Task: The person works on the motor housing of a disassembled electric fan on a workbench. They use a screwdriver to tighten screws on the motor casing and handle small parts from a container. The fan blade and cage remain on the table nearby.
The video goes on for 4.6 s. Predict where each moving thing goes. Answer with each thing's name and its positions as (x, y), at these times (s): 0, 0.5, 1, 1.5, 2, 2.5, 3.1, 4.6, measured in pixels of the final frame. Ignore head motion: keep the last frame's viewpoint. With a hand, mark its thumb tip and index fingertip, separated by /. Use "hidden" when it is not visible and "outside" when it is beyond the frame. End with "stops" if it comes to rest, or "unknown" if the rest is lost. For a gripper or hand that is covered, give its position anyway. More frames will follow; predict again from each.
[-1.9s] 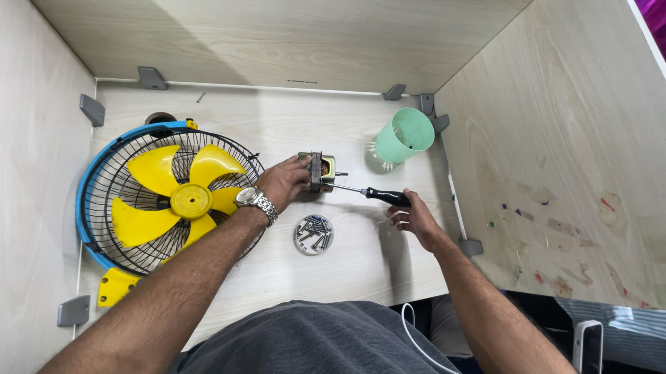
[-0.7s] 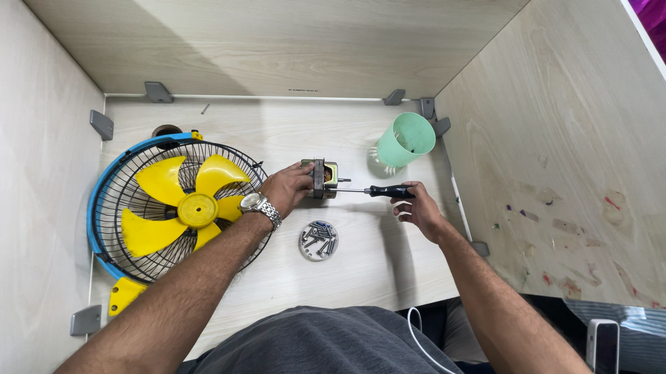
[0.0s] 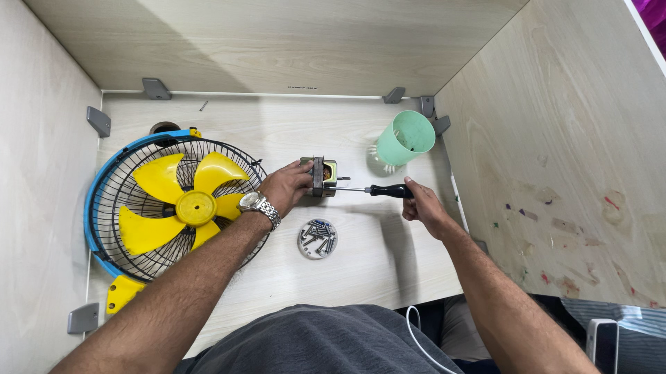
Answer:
right hand: (410, 179)/(405, 198) (409, 177)/(414, 196) (411, 168)/(416, 189) (410, 172)/(401, 176) (410, 174)/(402, 185) (406, 179)/(403, 189) (410, 176)/(406, 190) (406, 174)/(413, 193)

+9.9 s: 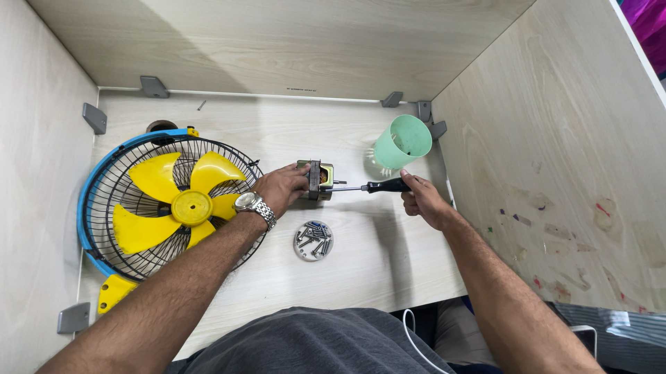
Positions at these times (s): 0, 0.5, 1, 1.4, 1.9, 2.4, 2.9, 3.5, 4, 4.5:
black-handled screwdriver: (370, 187) (370, 192) (383, 190) (391, 184) (375, 183) (366, 192) (360, 194) stops
left hand: (302, 198)/(304, 192) (302, 198)/(303, 194) (303, 195)/(304, 191) (309, 198)/(309, 192) (316, 241)/(321, 235) (315, 240)/(324, 235) (323, 221)/(321, 218) (313, 236)/(320, 232) (316, 232)/(327, 229) (317, 234)/(328, 227)
right hand: (404, 171)/(406, 187) (402, 179)/(399, 196) (420, 183)/(413, 193) (414, 203)/(415, 204) (388, 206)/(394, 201) (377, 214)/(387, 206) (368, 222)/(380, 208) (368, 220)/(379, 209) (367, 220)/(377, 211) (367, 221)/(375, 214)

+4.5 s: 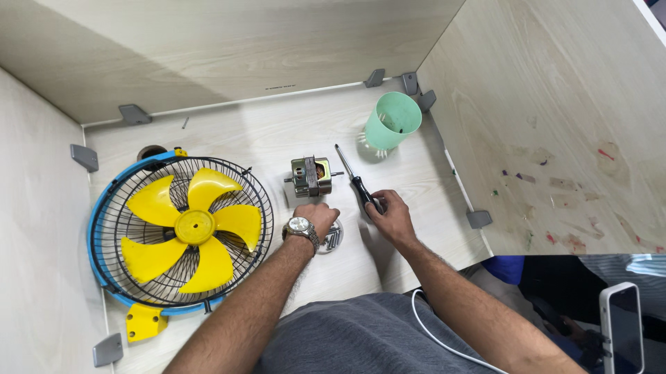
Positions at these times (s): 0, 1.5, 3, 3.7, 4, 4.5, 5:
metal fan motor: (311, 177) (311, 177) (311, 177) (316, 179) (318, 180) (309, 192) (308, 192)
small metal screw: hidden hidden (311, 182) (331, 158) (327, 167) (315, 179) (314, 174)
left hand: (320, 227)/(329, 218) (330, 224)/(327, 222) (292, 157)/(297, 159) (315, 159)/(311, 159) (319, 160)/(317, 162) (306, 170)/(298, 169) (301, 172)/(299, 166)
right hand: (367, 205)/(374, 197) (369, 201)/(370, 201) (312, 184)/(309, 184) (335, 168)/(335, 166) (329, 175)/(330, 174) (321, 188)/(325, 186) (318, 181)/(322, 181)

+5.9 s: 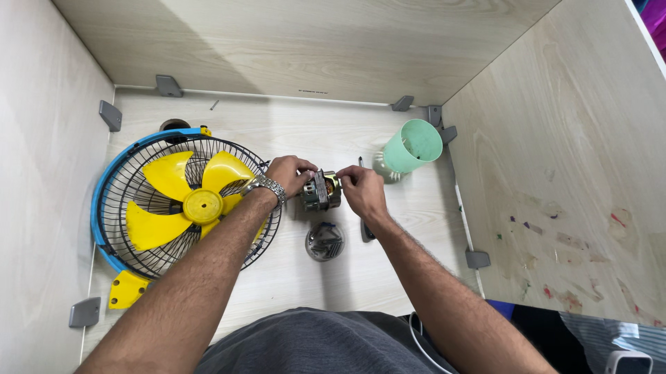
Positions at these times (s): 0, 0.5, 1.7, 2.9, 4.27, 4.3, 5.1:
right hand: (346, 177)/(340, 176) (321, 188)/(324, 180) (316, 187)/(325, 183) (315, 179)/(328, 183) (334, 177)/(331, 167) (333, 178)/(330, 167) (332, 179)/(334, 172)

